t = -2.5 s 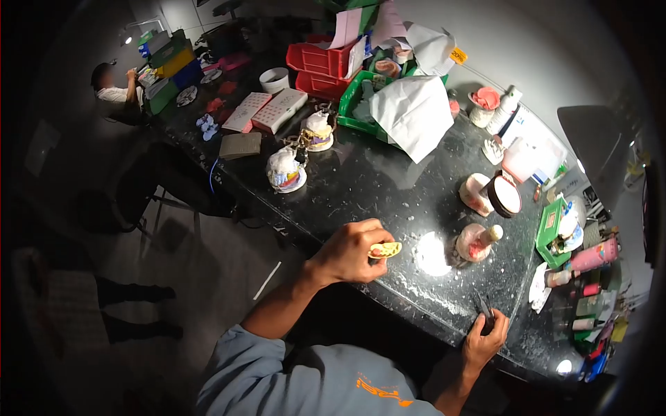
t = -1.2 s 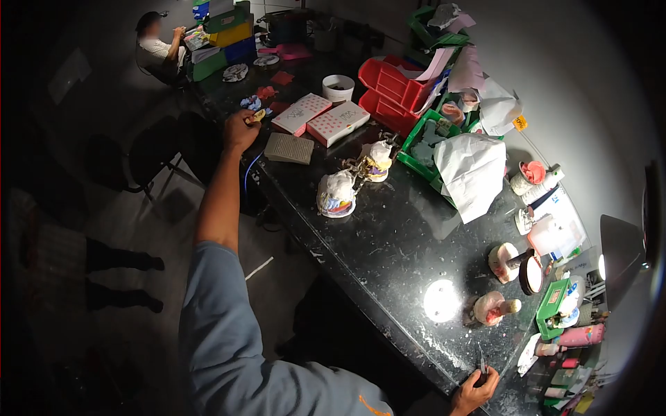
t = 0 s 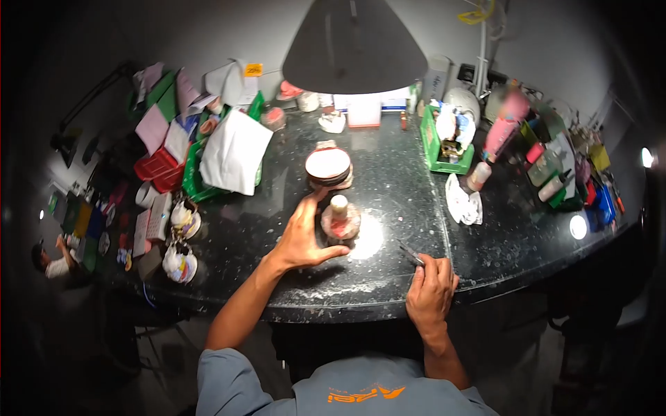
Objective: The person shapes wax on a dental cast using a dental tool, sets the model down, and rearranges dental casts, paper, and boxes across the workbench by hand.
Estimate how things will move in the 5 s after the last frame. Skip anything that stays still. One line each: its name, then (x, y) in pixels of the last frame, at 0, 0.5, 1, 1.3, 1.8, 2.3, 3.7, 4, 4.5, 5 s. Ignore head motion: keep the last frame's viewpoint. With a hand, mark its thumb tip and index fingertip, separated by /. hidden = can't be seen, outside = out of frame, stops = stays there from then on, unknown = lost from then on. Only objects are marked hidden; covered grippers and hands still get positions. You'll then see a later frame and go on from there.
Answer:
metal dental hand tools: (413, 257) (419, 255) (421, 257) (423, 258) (425, 260) (417, 261) (266, 252) (218, 240) (150, 260) (131, 259)
left hand: (345, 253)/(325, 189) (249, 313)/(243, 271) (237, 300)/(241, 265) (238, 300)/(240, 264) (241, 305)/(239, 262) (245, 310)/(243, 263) (219, 273)/(230, 260) (209, 242)/(222, 253) (143, 246)/(152, 250) (132, 262)/(130, 266)
right hand: (420, 270)/(423, 257) (419, 266)/(421, 250) (408, 266)/(424, 257) (416, 278)/(439, 262) (411, 268)/(421, 254) (411, 268)/(420, 251) (258, 266)/(259, 266) (210, 257)/(210, 261) (142, 268)/(152, 269) (188, 258)/(197, 258)

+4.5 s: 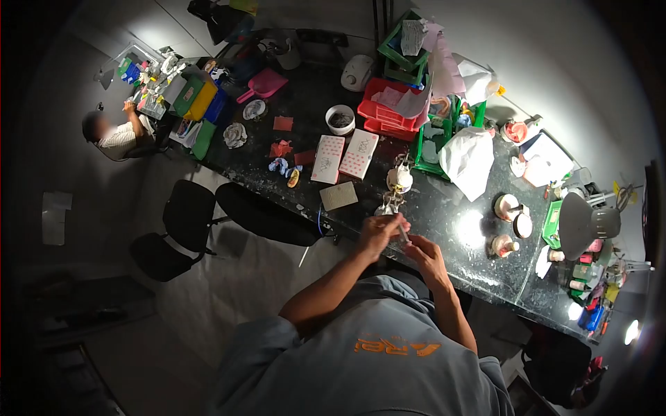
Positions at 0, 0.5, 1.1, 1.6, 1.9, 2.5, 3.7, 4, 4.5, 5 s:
metal dental hand tools: (402, 229) (305, 180) (306, 178) (308, 190) stops
glass alcohol lamp: (503, 245) (503, 245) (503, 245) (504, 245) (504, 245) (492, 249) (302, 114) (306, 109) stops
left hand: (399, 216)/(403, 220) (307, 184)/(302, 187) (309, 185)/(304, 176) (296, 207)/(292, 198) (289, 216)/(287, 210) (278, 197)/(268, 190) (273, 179)/(246, 163) stops
right hand: (411, 244)/(406, 240) (443, 244)/(439, 240) (482, 262)/(486, 261) (492, 240)/(513, 245) (494, 238)/(510, 243) (482, 243)/(500, 244) (292, 125)/(308, 110) (297, 118)/(311, 104) (294, 119)/(321, 107) (395, 174)/(398, 170)

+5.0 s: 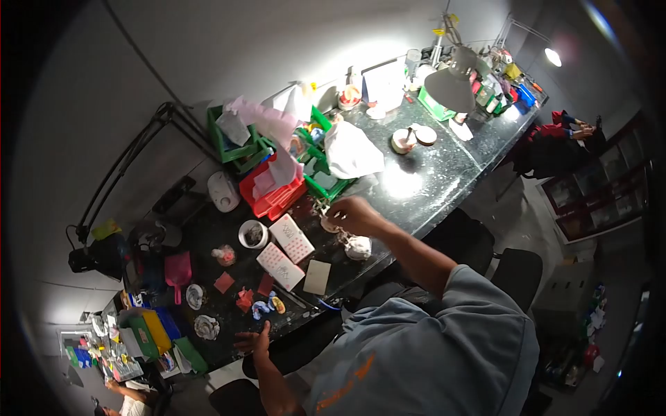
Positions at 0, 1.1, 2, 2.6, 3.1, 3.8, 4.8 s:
hinged holder with round plaster casts: (413, 138) (413, 140) (418, 153) (378, 173) (250, 248) (193, 275) (198, 249)
left hand: (268, 322)/(235, 335) (314, 359)/(301, 369) (304, 354)/(295, 365) (261, 346)/(244, 351) (228, 336)/(218, 352) stops
right hand: (331, 222)/(328, 217) (395, 153)/(410, 137) (397, 169)/(406, 151) (352, 197)/(365, 160) (242, 280)/(245, 245) (191, 289)/(194, 260) (198, 261)/(206, 243)

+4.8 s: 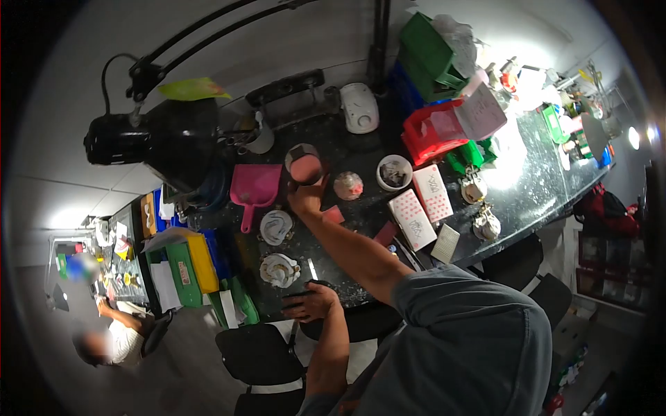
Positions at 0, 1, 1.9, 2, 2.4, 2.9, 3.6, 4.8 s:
large creased white paper: (506, 140) (506, 140) (506, 133) (508, 133) (524, 132) (558, 121) (484, 116) (475, 114)
left hand: (304, 283)/(281, 302) (303, 285)/(282, 302) (345, 342)/(333, 336) (353, 335)/(341, 330) (391, 290)/(381, 286) (500, 165)/(495, 160) (463, 136)/(452, 136) (442, 184)/(438, 182)
right hand: (294, 182)/(316, 162) (479, 239)/(477, 235) (515, 153)/(515, 156) (517, 153)/(519, 155) (535, 140)/(535, 143) (571, 127)/(552, 105) (513, 98)/(506, 99) (525, 142)/(522, 142)

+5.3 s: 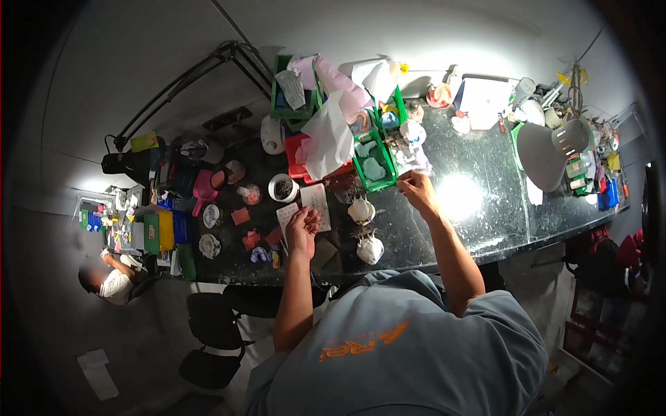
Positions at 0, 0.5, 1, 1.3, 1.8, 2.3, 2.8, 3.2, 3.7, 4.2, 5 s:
articulator with white and yellow dental casts: (361, 210) (360, 211) (366, 215) (384, 234) (388, 245) stops
left hand: (304, 210)/(307, 208) (366, 251)/(350, 241) (370, 261)/(355, 252) (367, 261)/(353, 253) (368, 259)/(355, 251) (326, 263)/(323, 276) (299, 281)/(301, 290) stops
right hand: (399, 184)/(399, 182) (357, 217)/(371, 201) (363, 220)/(369, 205) (382, 242)/(390, 227) (388, 243)/(396, 237) (415, 197)/(417, 199) (395, 92)/(398, 85) (389, 78)/(393, 73) (395, 73)/(397, 69) (394, 70)/(397, 67) (388, 53)/(386, 49)

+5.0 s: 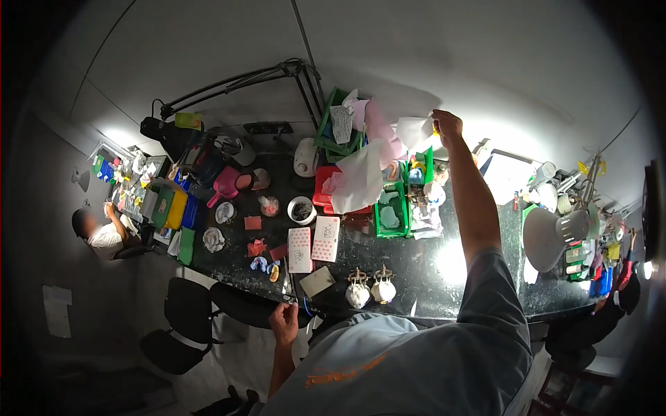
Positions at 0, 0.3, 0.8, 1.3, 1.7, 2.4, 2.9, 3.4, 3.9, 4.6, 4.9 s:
white box with pink dots: (300, 250) (300, 250) (300, 250) (300, 250) (300, 250) (300, 250) (299, 244) (343, 232) stops
left hand: (295, 304)/(291, 312) (295, 305)/(293, 313) (280, 308)/(283, 315) (285, 313)/(283, 315) (280, 325)/(279, 326) (218, 311)/(218, 310) (218, 304)/(218, 303) (218, 304)/(219, 304) stops
right hand: (433, 115)/(432, 110) (442, 128)/(442, 124) (443, 197)/(443, 193) (390, 267)/(389, 264) (328, 287)/(326, 279) (332, 250)/(336, 238) (285, 264)/(301, 250) (326, 247)/(344, 237) (305, 281)/(308, 274) (283, 306)/(291, 314) (276, 310)/(283, 315)

